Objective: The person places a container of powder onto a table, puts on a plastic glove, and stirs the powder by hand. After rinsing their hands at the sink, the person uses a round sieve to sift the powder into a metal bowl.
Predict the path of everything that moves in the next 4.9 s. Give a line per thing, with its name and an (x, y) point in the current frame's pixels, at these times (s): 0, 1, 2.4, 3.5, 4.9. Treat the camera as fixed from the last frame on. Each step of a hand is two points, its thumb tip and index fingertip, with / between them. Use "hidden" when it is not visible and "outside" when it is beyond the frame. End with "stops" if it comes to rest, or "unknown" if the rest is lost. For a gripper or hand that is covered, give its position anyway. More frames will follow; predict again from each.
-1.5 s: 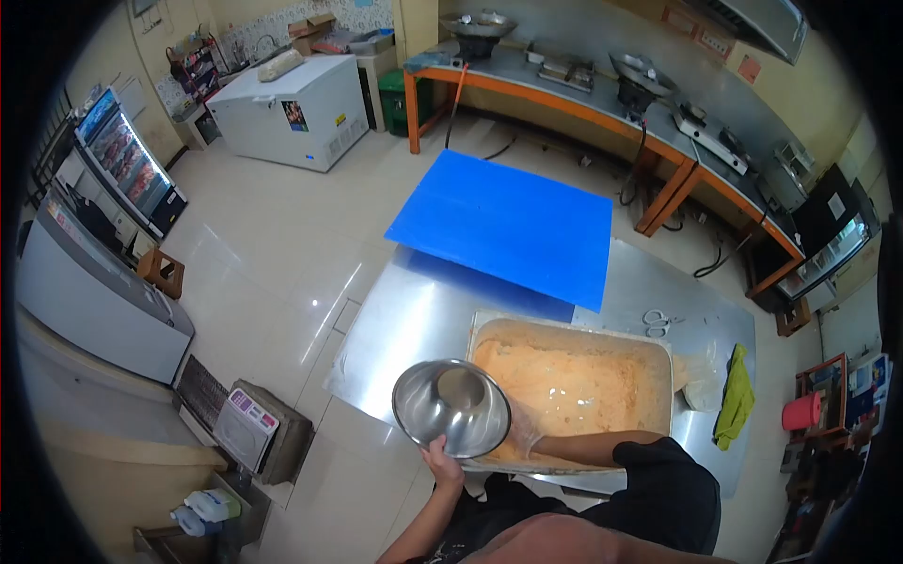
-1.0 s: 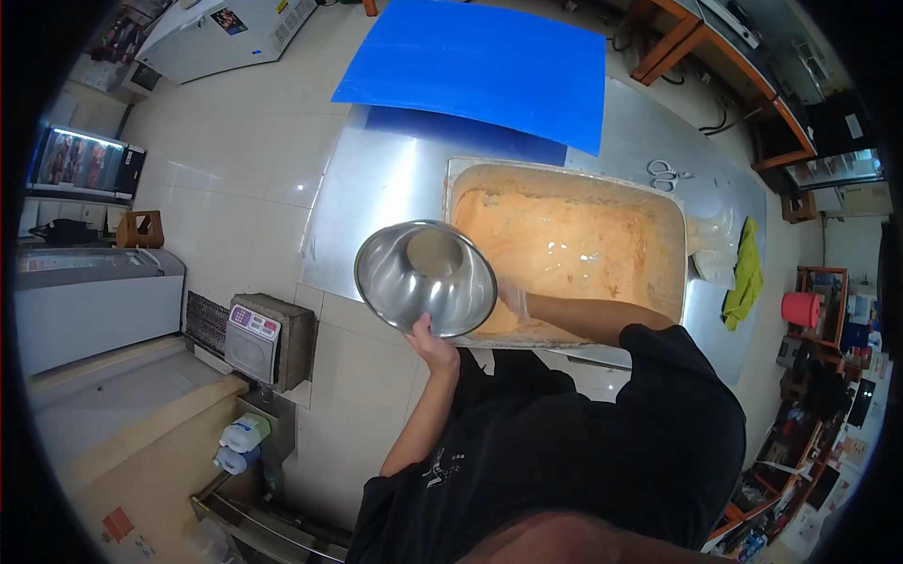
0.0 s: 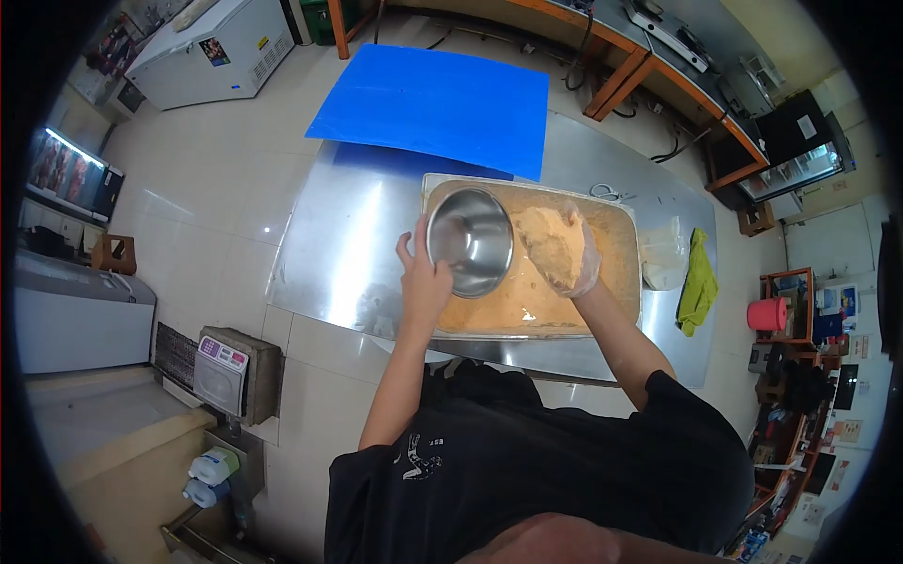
round stainless steel bowl: (470, 243) (482, 244) (476, 270) (450, 263) (448, 256)
left hand: (438, 266)/(422, 218) (445, 263)/(436, 215) (440, 294)/(431, 267) (430, 300)/(412, 278) (435, 299)/(404, 279)
right hand: (577, 209)/(539, 213) (496, 233)/(495, 229) (473, 277)/(464, 268) (498, 293)/(486, 272) (507, 264)/(484, 278)

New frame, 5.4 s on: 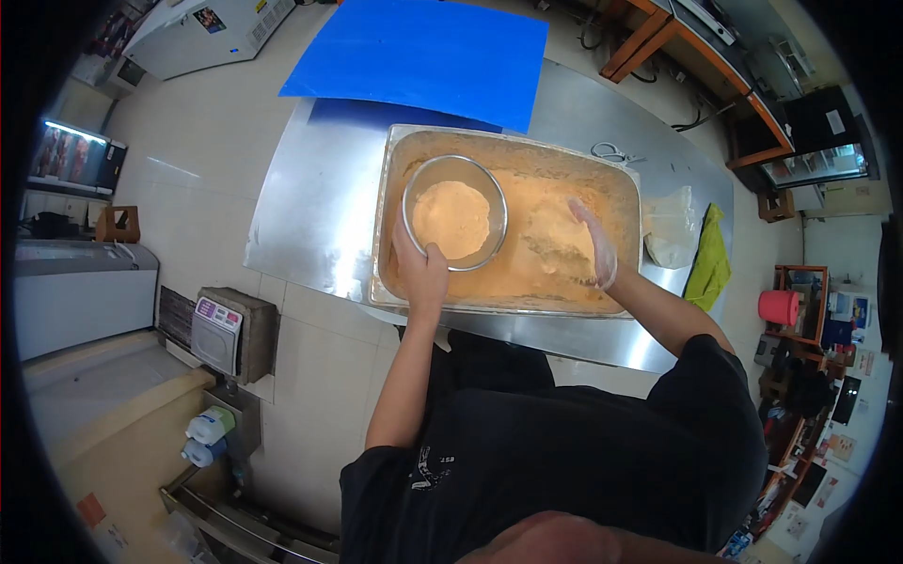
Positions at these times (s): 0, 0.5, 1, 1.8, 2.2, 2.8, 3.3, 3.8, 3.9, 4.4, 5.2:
round stainless steel bowl: (454, 213) (455, 223) (425, 224) (417, 227) (420, 229) (424, 228) (422, 232) (417, 226) (418, 225) (421, 223) (422, 216)
left hand: (428, 248)/(403, 206) (431, 258)/(414, 219) (399, 263)/(376, 229) (395, 268)/(370, 236) (394, 269)/(369, 235) (391, 272)/(369, 237) (388, 274)/(363, 238) (389, 274)/(365, 241) (388, 271)/(363, 237) (389, 267)/(366, 236) (396, 256)/(367, 227)
right hand: (572, 200)/(535, 207) (482, 204)/(470, 205) (476, 221)/(469, 200) (450, 226)/(462, 191) (476, 203)/(499, 180) (440, 228)/(438, 202) (548, 269)/(556, 264) (461, 271)/(466, 278) (462, 270)/(466, 275) (413, 262)/(407, 248) (455, 241)/(433, 257)

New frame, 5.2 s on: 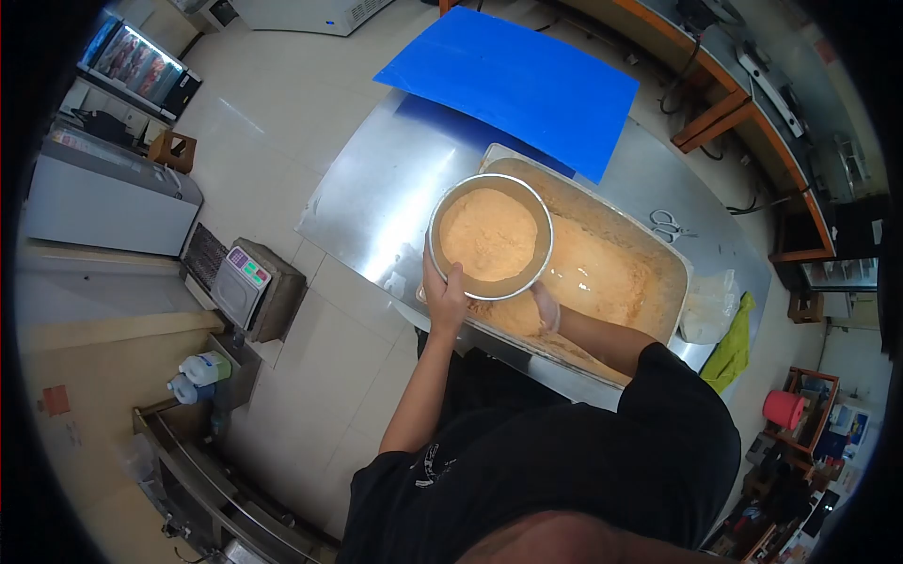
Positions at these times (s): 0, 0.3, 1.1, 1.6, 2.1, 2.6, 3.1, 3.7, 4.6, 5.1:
round stainless steel bowl: (491, 237) (510, 242) (541, 260) (485, 227) (490, 237) (491, 239) (534, 263) (504, 253) (494, 242) (495, 243)
left hand: (457, 267)/(437, 232) (478, 271)/(462, 226) (500, 284)/(489, 240) (448, 261)/(435, 219) (453, 265)/(438, 225) (453, 266)/(442, 226) (491, 275)/(491, 234) (463, 271)/(460, 232) (451, 264)/(442, 232) (456, 259)/(447, 228)
right hand: (510, 269)/(485, 277) (599, 280)/(569, 282) (528, 273)/(527, 246) (587, 257)/(585, 244) (480, 280)/(473, 263) (582, 341)/(586, 346) (576, 332)/(580, 337) (531, 336)/(532, 339) (463, 286)/(450, 281) (514, 272)/(484, 275)

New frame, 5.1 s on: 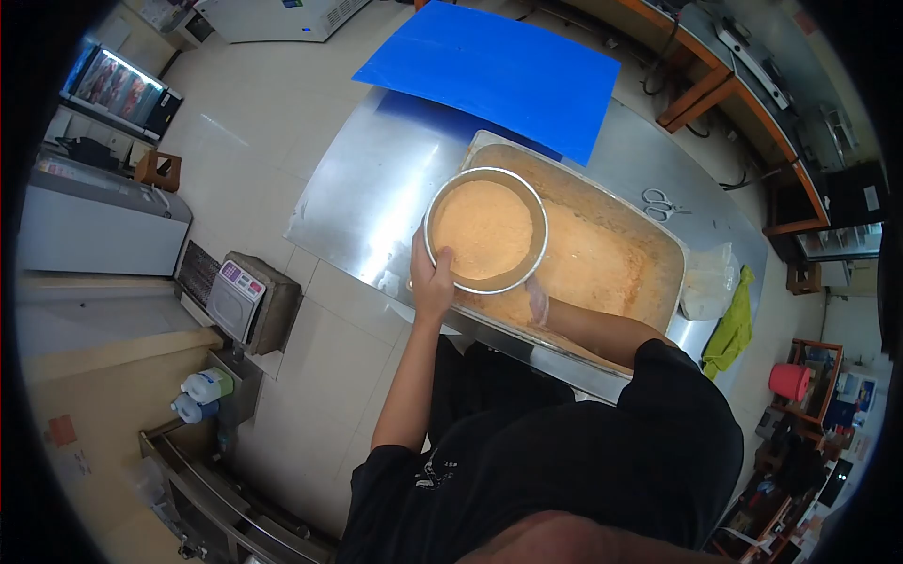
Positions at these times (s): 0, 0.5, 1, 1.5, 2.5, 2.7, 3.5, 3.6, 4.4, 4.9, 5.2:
round stainless steel bowl: (485, 231) (511, 236) (526, 255) (529, 240) (561, 265) (541, 257) (475, 235) (471, 232) (474, 233) (468, 231) (466, 227)
left hand: (446, 250)/(435, 220) (473, 248)/(461, 215) (490, 266)/(480, 228) (488, 261)/(477, 222) (479, 252)/(472, 225) (507, 259)/(496, 238) (438, 261)/(427, 234) (435, 261)/(424, 235) stops
right hand: (508, 261)/(476, 266) (620, 259)/(588, 257) (534, 218)/(533, 230) (585, 235)/(586, 235) (599, 283)/(597, 291) (584, 269)/(579, 274) (511, 312)/(505, 290) (548, 296)/(538, 285) (563, 313)/(564, 315) (496, 267)/(499, 277) (529, 328)/(527, 330)

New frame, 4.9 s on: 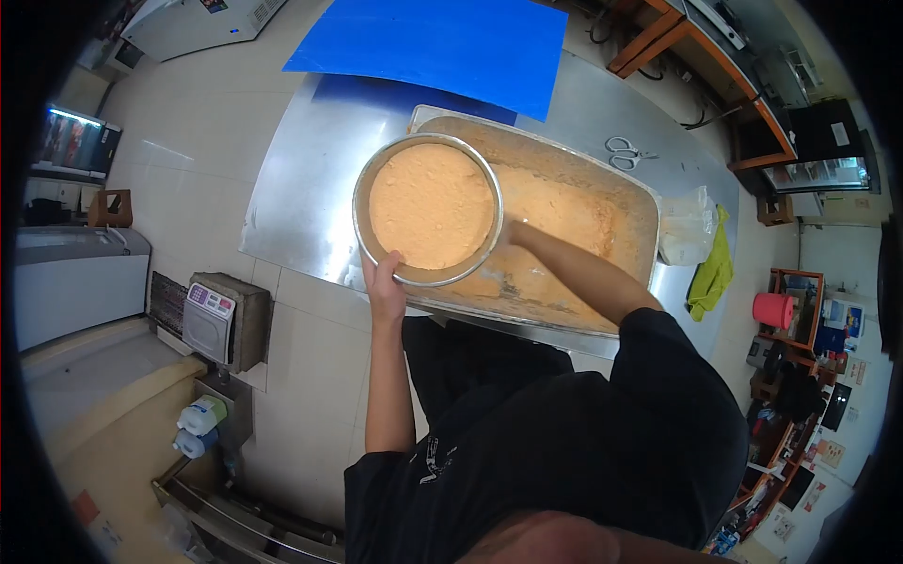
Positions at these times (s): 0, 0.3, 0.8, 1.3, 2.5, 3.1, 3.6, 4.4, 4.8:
round stainless steel bowl: (427, 210) (425, 206) (431, 209) (430, 209) (459, 213) (506, 227) (491, 221) (423, 209) (423, 208)
left hand: (391, 253)/(376, 224) (391, 252)/(376, 220) (393, 253)/(377, 221) (394, 253)/(375, 219) (423, 252)/(407, 210) (473, 259)/(454, 212) (446, 253)/(437, 211) (388, 259)/(372, 220) (388, 257)/(374, 219)
right hand: (463, 241)/(468, 251) (508, 298)/(506, 300) (501, 269)/(491, 242) (426, 255)/(419, 232) (556, 241)/(529, 243) (519, 181)/(514, 190) (488, 258)/(478, 206) (480, 292)/(454, 255) (440, 246)/(431, 205)

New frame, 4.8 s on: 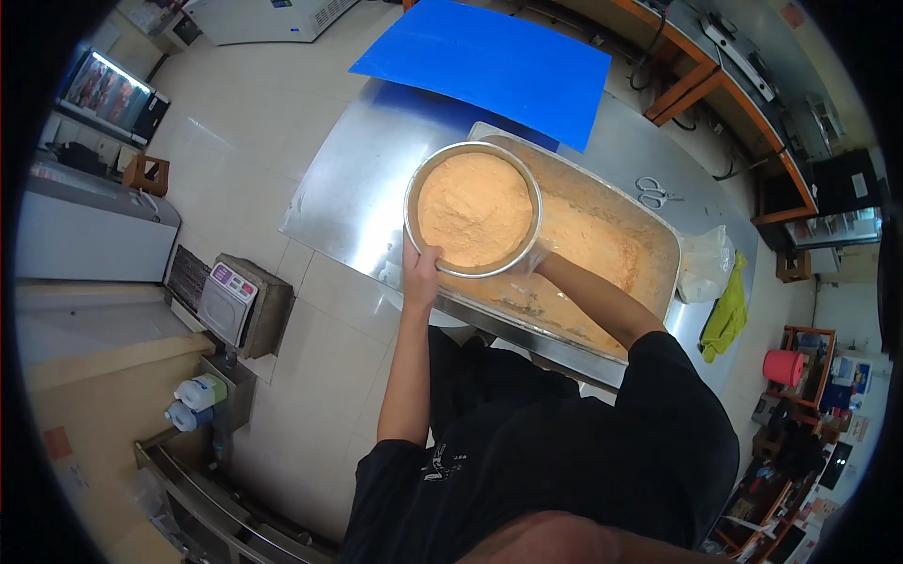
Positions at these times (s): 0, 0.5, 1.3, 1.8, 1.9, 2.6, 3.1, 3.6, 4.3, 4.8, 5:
round stainless steel bowl: (473, 209) (475, 211) (488, 212) (518, 232) (515, 233) (533, 228) (558, 246) (565, 257) (463, 202) stops
left hand: (435, 247)/(425, 213) (437, 247)/(427, 211) (450, 243)/(442, 205) (485, 259)/(476, 219) (482, 261)/(473, 221) (504, 258)/(488, 215) (454, 238)/(461, 245) (486, 255)/(472, 233) (411, 218)/(426, 206) stops
right hand: (479, 252)/(475, 214) (455, 290)/(452, 271) (571, 261)/(551, 265) (541, 214)/(531, 218) (533, 225)/(526, 216) (578, 254)/(575, 266) (598, 276)/(596, 289) (601, 280)/(600, 293) (513, 212)/(510, 199) (509, 211)/(507, 187) (487, 250)/(479, 229)

